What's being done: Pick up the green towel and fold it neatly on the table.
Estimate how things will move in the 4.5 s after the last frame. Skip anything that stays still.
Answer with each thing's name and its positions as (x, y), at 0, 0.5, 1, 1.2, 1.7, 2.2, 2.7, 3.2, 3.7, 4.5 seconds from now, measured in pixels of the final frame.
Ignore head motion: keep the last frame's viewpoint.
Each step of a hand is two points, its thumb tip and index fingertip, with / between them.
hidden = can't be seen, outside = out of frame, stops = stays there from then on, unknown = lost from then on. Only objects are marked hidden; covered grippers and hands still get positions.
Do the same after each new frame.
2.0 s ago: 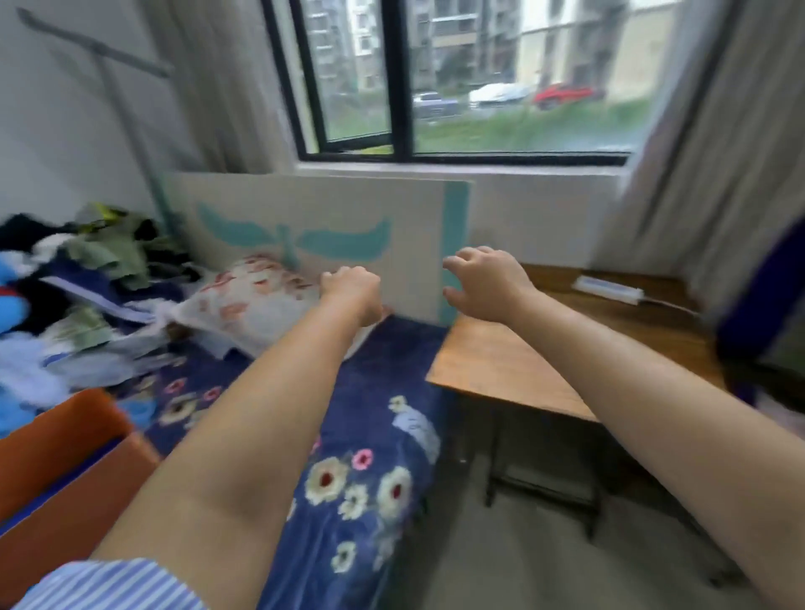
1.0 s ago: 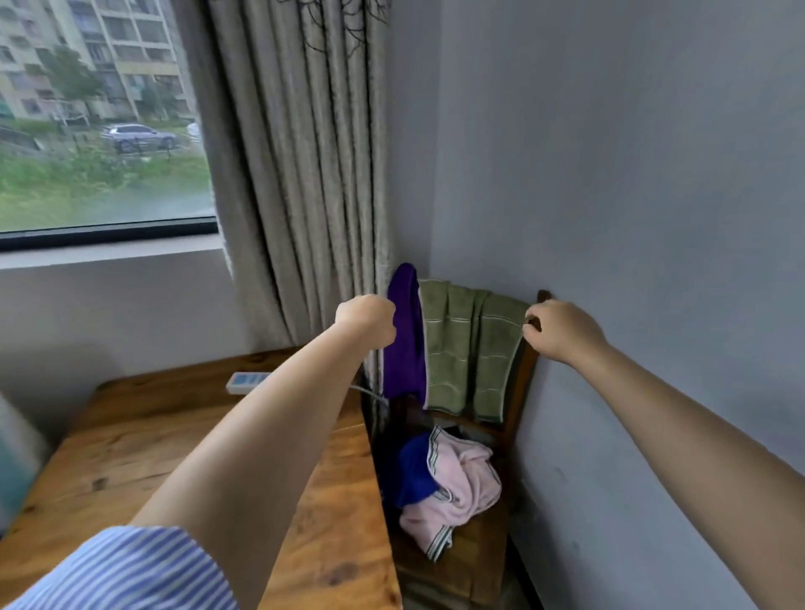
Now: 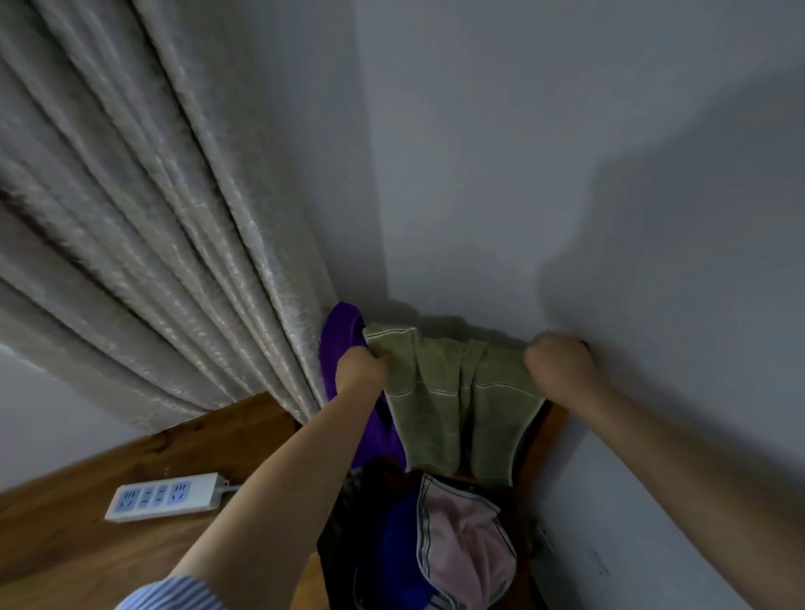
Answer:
green striped towel: (455, 400) (456, 403) (462, 380) (473, 342) (323, 306) outside outside outside outside outside
left hand: (378, 362)/(377, 378) (379, 362)/(389, 378) (400, 283)/(403, 290) (405, 219)/(413, 229) outside unknown
right hand: (551, 376)/(550, 371) (554, 392)/(550, 401) (531, 282)/(530, 294) (522, 214)/(517, 221) (170, 56)/(201, 106) outside outside outside outside outside

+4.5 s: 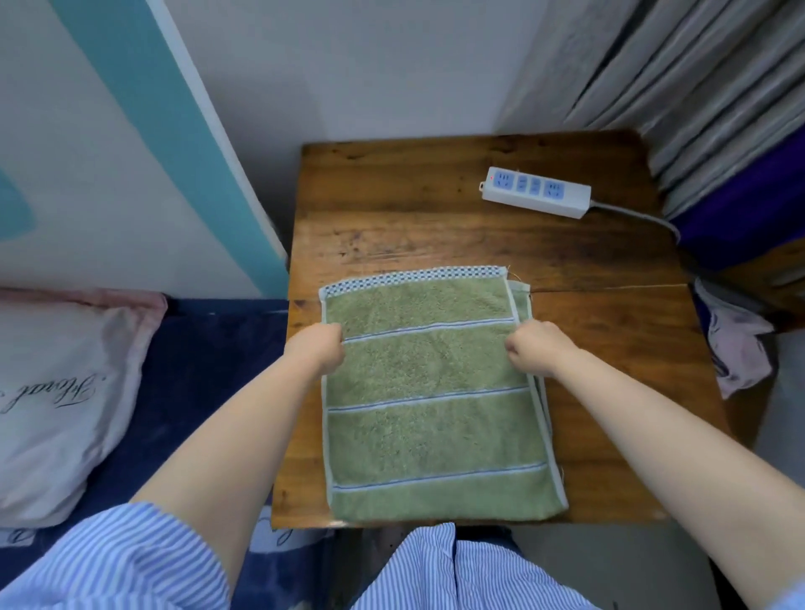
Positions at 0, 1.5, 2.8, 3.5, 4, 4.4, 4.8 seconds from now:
green striped towel: (435, 396) (439, 387) (436, 386) (441, 96) (441, 239) (458, 224) (460, 280)
left hand: (334, 341)/(334, 341) (359, 264)/(353, 269) (340, 277)/(334, 283) outside outside (145, 51)/(161, 41) (209, 234)/(240, 216)
right hand: (510, 342)/(511, 347) (540, 281)/(525, 283) (524, 277)/(521, 277) outside outside outside (756, 245)/(713, 232)

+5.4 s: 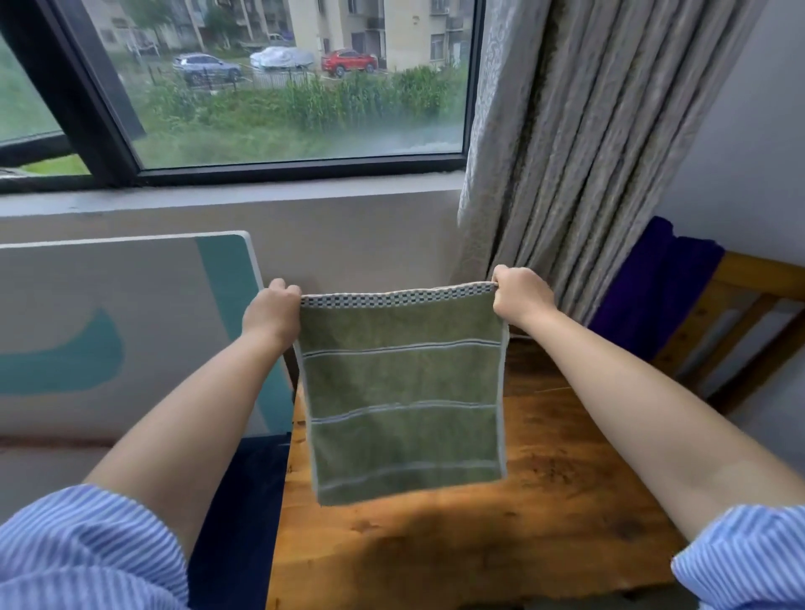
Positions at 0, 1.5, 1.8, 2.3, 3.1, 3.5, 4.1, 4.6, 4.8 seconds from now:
green striped towel: (405, 392) (415, 479) (415, 479) (412, 473) (411, 475) (412, 476) (411, 452) (413, 436) (414, 449)
left hand: (278, 305)/(284, 302) (311, 520)/(315, 508) (339, 428)/(329, 429) (326, 390)/(320, 403) (324, 397)/(317, 392) (334, 399)/(339, 385) (327, 377)/(330, 376) (308, 415)/(316, 407) (305, 464)/(315, 453)
right hand: (507, 288)/(503, 283) (525, 500)/(523, 500) (491, 410)/(491, 417) (465, 371)/(470, 371) (468, 374)/(469, 376) (457, 381)/(450, 366) (460, 353)/(456, 354) (490, 380)/(484, 380) (509, 429)/(501, 424)

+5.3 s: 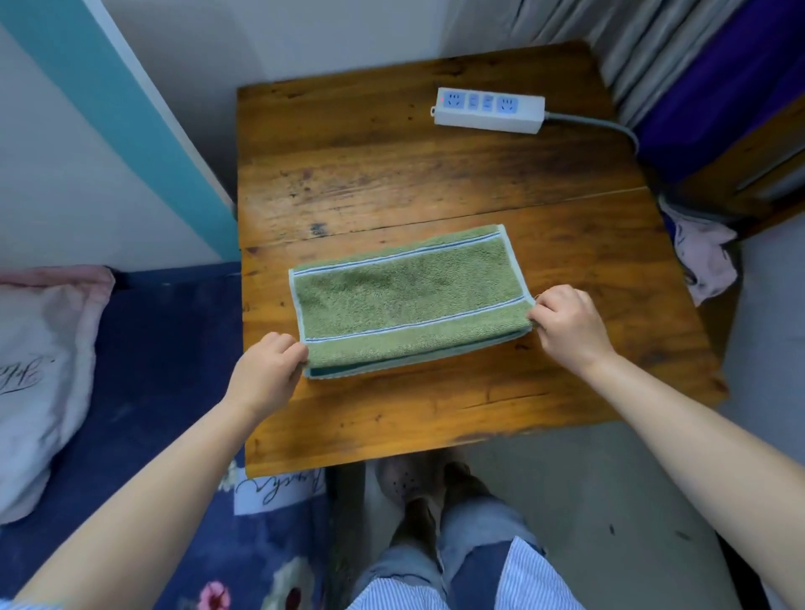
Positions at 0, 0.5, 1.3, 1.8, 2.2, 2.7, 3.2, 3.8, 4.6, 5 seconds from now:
green striped towel: (409, 302) (408, 304) (406, 302) (406, 302) (419, 301) (482, 277) (453, 309) (446, 318) stops
left hand: (281, 379)/(290, 372) (281, 420)/(299, 399) (337, 283)/(307, 259) (401, 264)/(381, 255) (485, 244)/(480, 225) (491, 184)/(509, 170) (378, 283)/(384, 294) (374, 304)/(371, 300) (373, 313)/(363, 296) (375, 305)/(362, 311)
right hand: (554, 327)/(543, 323) (543, 343)/(528, 341) (413, 255)/(418, 225) (498, 308)/(522, 290) (502, 323)/(515, 324) (583, 241)/(585, 234) (480, 361)/(465, 360) (477, 333)/(467, 327) (474, 285)/(476, 256) (446, 261)/(426, 225)

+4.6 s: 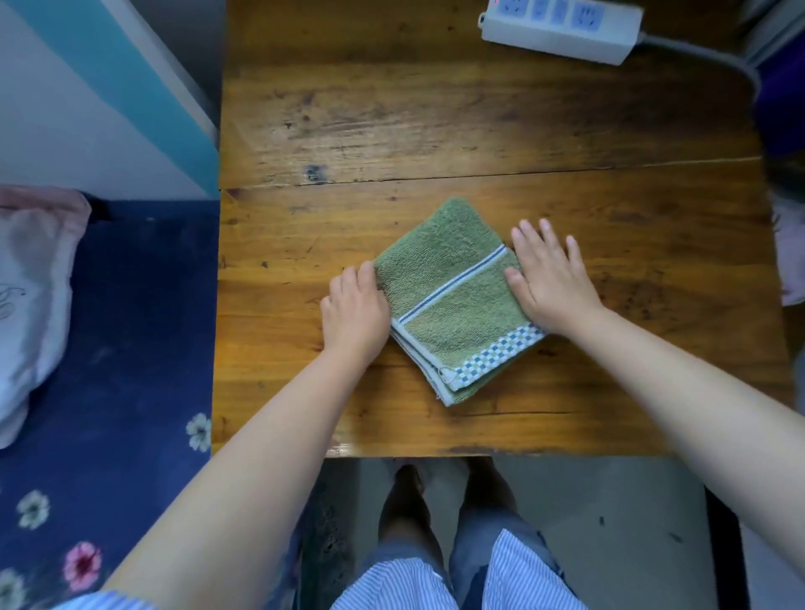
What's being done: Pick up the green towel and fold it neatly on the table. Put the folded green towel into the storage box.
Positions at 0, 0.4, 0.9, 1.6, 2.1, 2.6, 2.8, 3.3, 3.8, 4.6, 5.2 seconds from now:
green striped towel: (459, 299) (459, 299) (475, 316) outside hidden hidden hidden outside outside outside outside
left hand: (373, 289)/(364, 265) (375, 279)/(360, 283) (380, 304)/(374, 298) outside unknown
right hand: (503, 269)/(512, 229) (471, 234)/(452, 181) (464, 256)/(447, 236) outside unknown

